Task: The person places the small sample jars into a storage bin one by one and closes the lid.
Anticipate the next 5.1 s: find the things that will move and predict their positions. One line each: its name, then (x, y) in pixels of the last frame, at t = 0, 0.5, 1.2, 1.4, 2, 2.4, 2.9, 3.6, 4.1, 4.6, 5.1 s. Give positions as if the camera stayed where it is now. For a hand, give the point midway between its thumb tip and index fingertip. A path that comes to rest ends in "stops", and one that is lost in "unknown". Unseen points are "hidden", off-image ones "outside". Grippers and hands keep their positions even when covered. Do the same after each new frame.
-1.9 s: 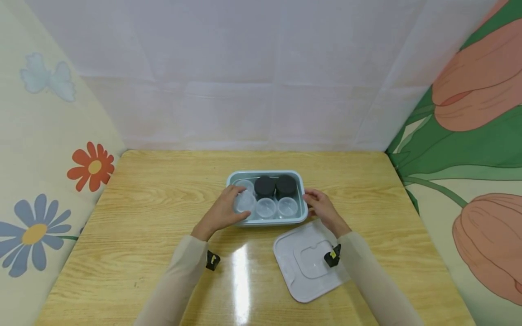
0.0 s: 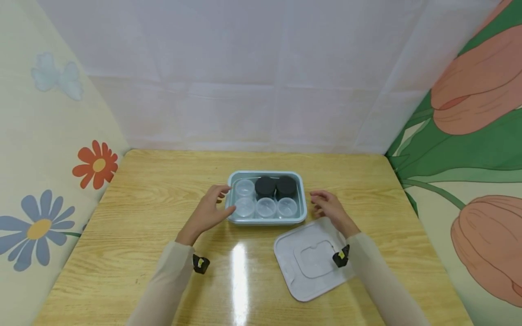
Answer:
white plastic bin lid: (315, 259) (315, 259) (315, 259) (315, 259) (315, 259) (315, 259) (318, 255) (321, 258) (316, 256) (308, 252) (297, 247)
left hand: (224, 198) (214, 205) (229, 233) (240, 245) (272, 281) (283, 287) (284, 288) (282, 289) (274, 289) (259, 278) (242, 266)
right hand: (303, 196) (312, 197) (322, 202) (322, 204) (326, 209) (327, 216) (327, 216) (330, 216) (330, 216) (327, 214) (323, 210)

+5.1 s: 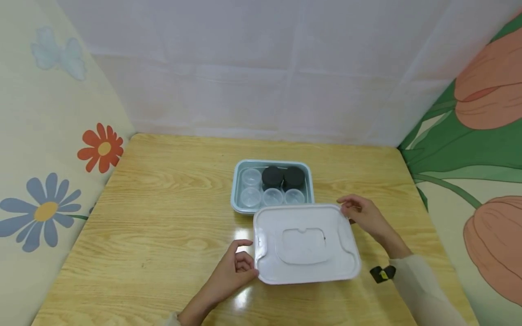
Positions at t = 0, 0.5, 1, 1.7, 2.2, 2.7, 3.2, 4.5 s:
white plastic bin lid: (305, 244) (291, 231) (283, 219) (274, 210) (270, 204) (269, 201) (266, 185) (275, 173)
left hand: (247, 258) (229, 238) (222, 223) (212, 214) (209, 209) (205, 204) (201, 186) (223, 155)
right hand: (331, 205) (324, 199) (318, 194) (309, 187) (310, 186) (311, 187) (313, 186) (310, 198)

